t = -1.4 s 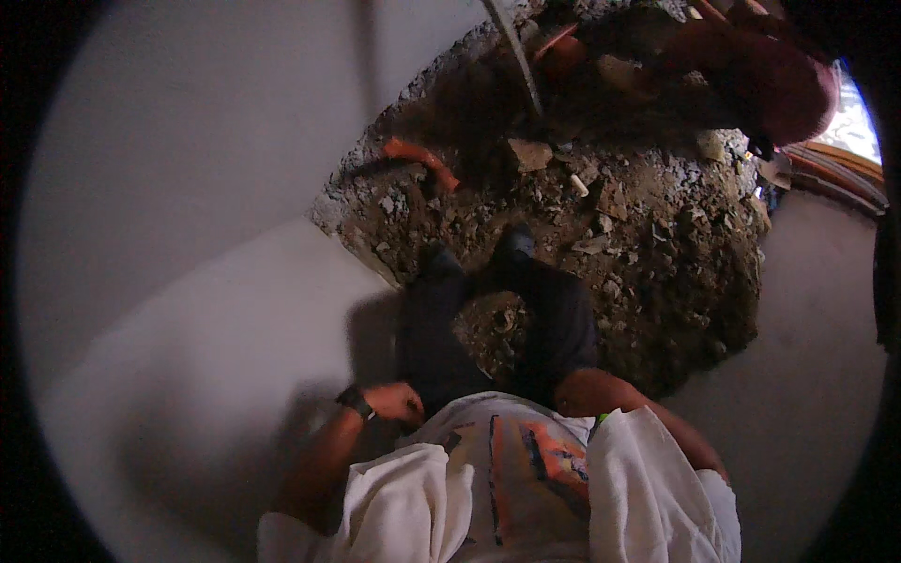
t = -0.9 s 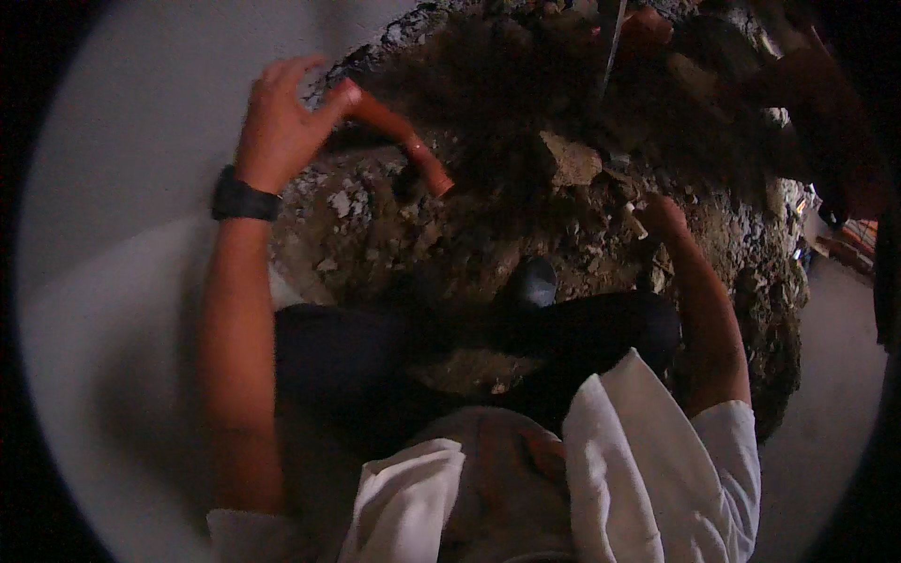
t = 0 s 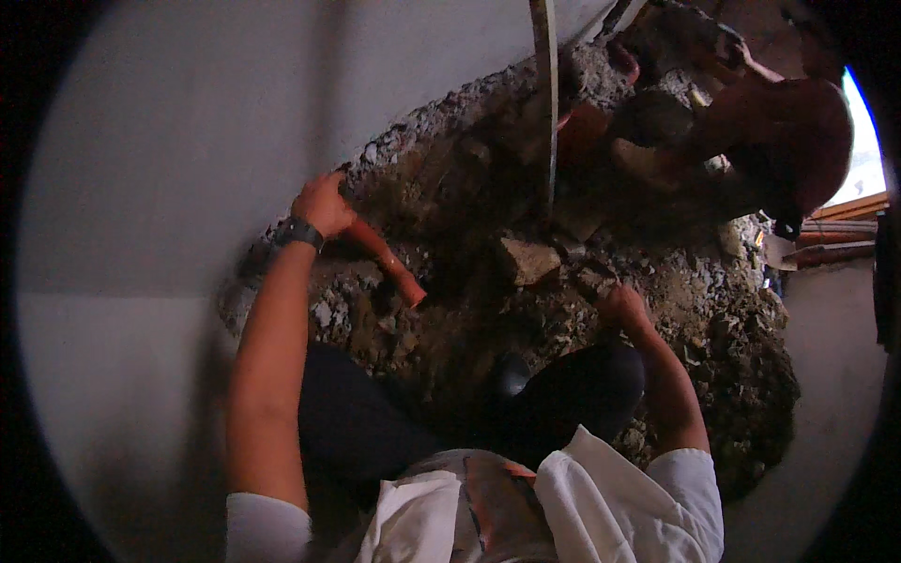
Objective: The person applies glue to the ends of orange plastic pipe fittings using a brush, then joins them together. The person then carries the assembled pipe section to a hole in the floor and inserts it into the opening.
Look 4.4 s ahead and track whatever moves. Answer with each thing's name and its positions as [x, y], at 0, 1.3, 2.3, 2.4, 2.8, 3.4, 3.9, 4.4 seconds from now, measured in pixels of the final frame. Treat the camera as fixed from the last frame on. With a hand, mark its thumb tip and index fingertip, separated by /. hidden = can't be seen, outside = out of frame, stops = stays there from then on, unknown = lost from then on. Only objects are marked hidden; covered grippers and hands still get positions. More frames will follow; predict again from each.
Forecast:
metal hand trowel: [591, 279] [608, 333] [519, 307] [545, 313] [562, 346] [449, 290] [606, 330] [555, 303]
left hand: [350, 217]/[337, 177] [351, 216]/[352, 200] [352, 218]/[349, 201] [350, 217]/[346, 199] [349, 225]/[340, 201] [352, 224]/[343, 200] [347, 225]/[340, 203] [356, 220]/[352, 197]
right hand: [596, 299]/[611, 299] [587, 373]/[593, 370] [524, 329]/[524, 320] [555, 342]/[551, 332] [574, 368]/[567, 356] [471, 317]/[472, 313] [600, 361]/[603, 358] [562, 328]/[562, 324]

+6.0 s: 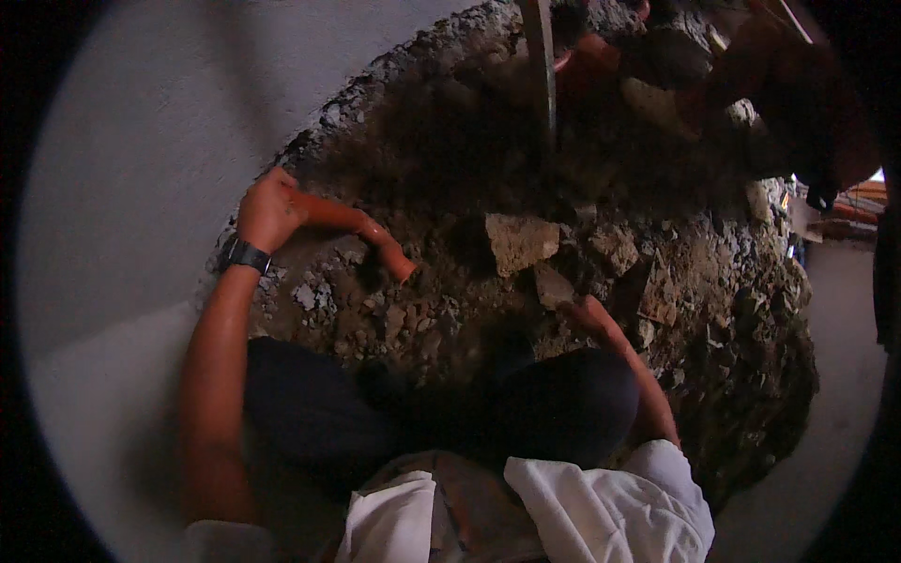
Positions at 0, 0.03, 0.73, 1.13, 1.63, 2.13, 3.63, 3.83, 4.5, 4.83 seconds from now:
metal hand trowel: [555, 289] [554, 285] [530, 261] [514, 189] [551, 241] [497, 267] [468, 198] [430, 213] [489, 214] [400, 232]
flat angular stone: [521, 241] [521, 241] [511, 214] [490, 142] stops
right hand: [562, 309]/[562, 307] [560, 305]/[562, 304] [539, 270]/[547, 283] [522, 198]/[534, 210] [553, 271]/[554, 266] [515, 278]/[524, 272] [472, 229]/[476, 223] [447, 225]/[451, 222] [488, 238]/[495, 236] [426, 254]/[430, 253]

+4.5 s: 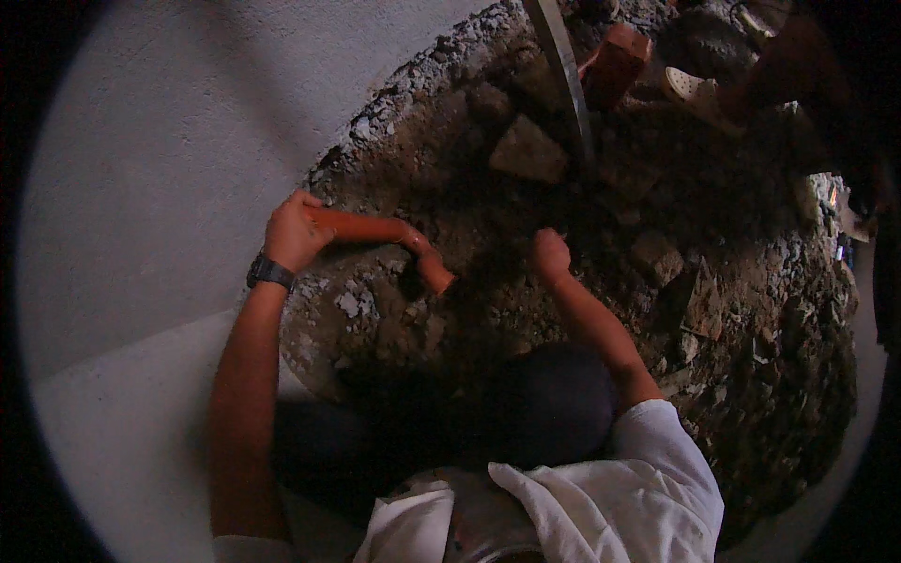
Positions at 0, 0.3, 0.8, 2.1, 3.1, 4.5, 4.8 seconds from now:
metal hand trowel: [529, 225] [439, 246] [489, 233] [593, 306] [548, 296] [505, 254] [443, 230]
bent orange plastic pipe assembly: [390, 229] [383, 229] [378, 227] [371, 232] stops
right hand: [528, 251]/[535, 248] [465, 268]/[470, 267] [508, 226]/[511, 225] [613, 309]/[615, 290] [558, 314]/[570, 311] [529, 280]/[538, 269] [478, 252]/[483, 248]

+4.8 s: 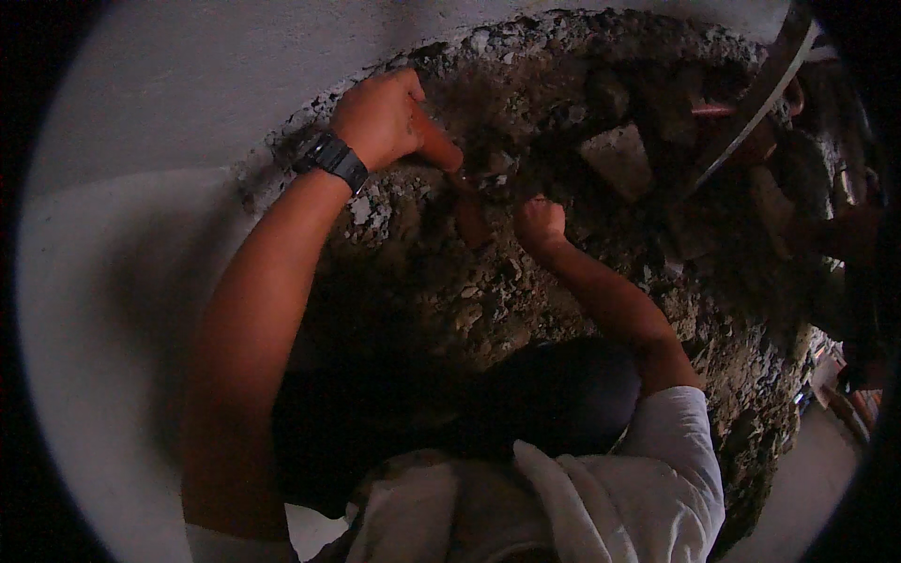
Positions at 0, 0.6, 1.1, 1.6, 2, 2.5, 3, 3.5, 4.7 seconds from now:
metal hand trowel: [498, 183] [525, 256] [482, 192] [508, 211] [487, 188] [511, 238] [401, 264] [441, 224] [428, 226]
bent orange plastic pipe assembly: [446, 156] [453, 159] [454, 156] [458, 156] [454, 155] [440, 161] [440, 216] [435, 211] [439, 162]
left hand: [412, 130]/[414, 94] [418, 130]/[416, 96] [407, 135]/[406, 99] [406, 138]/[407, 100] [407, 132]/[406, 99] [423, 127]/[423, 96] [436, 123]/[436, 96] [442, 121]/[439, 89] [417, 121]/[417, 90]
right hand: [523, 222]/[527, 221] [567, 273]/[582, 272] [511, 212]/[517, 211] [539, 226]/[543, 223] [520, 216]/[520, 211] [566, 244]/[561, 228] [411, 276]/[422, 273] [454, 252]/[459, 231] [437, 274]/[441, 272]

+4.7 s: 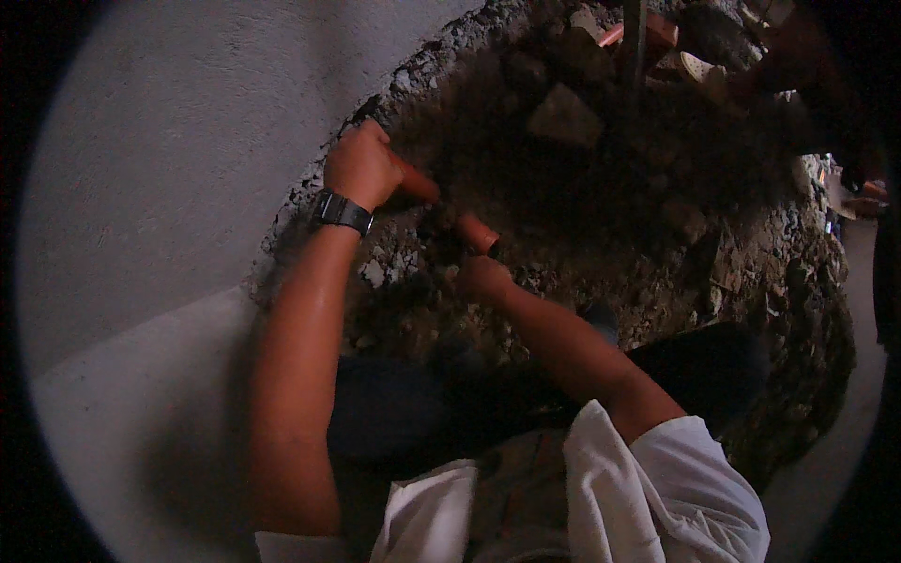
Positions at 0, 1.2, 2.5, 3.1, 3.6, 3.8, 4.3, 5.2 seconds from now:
metal hand trowel: [439, 256] [441, 232] [496, 189] [476, 198] [496, 187] [483, 206] [474, 196] [536, 177]
left hand: [391, 165]/[378, 139] [394, 162]/[382, 139] [400, 156]/[392, 137] [396, 175]/[384, 149] [393, 178]/[379, 150] [393, 173]/[383, 147] [396, 169]/[383, 145] [411, 168]/[389, 123]
right hand: [468, 293]/[470, 291] [452, 249]/[460, 233] [530, 221]/[537, 219] [505, 199]/[507, 199] [524, 180]/[530, 180] [503, 206]/[508, 206] [503, 184]/[508, 184] [559, 176]/[566, 168]

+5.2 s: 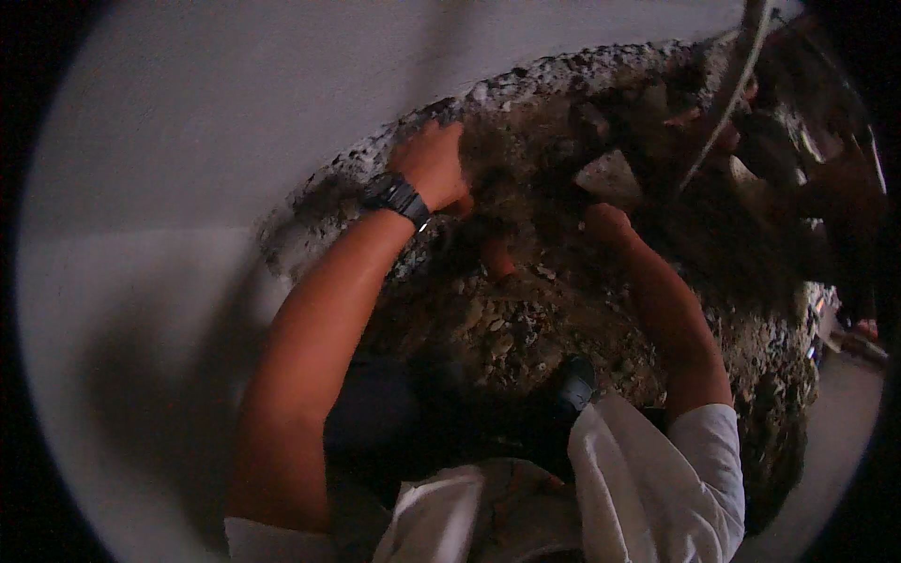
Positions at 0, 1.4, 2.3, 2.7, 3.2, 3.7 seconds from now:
metal hand trowel: [560, 225] [511, 231] [542, 196] [546, 193] [681, 310] [626, 466]
left hand: [461, 183]/[455, 133] [444, 185]/[437, 147] [356, 217]/[350, 206] [370, 185]/[366, 181] [347, 225]/[334, 226] [429, 326]/[408, 307]
right hand: [582, 231]/[590, 225] [525, 251]/[535, 249] [552, 190]/[562, 173] [559, 193]/[568, 187] [695, 344]/[705, 340] [617, 490]/[617, 496]

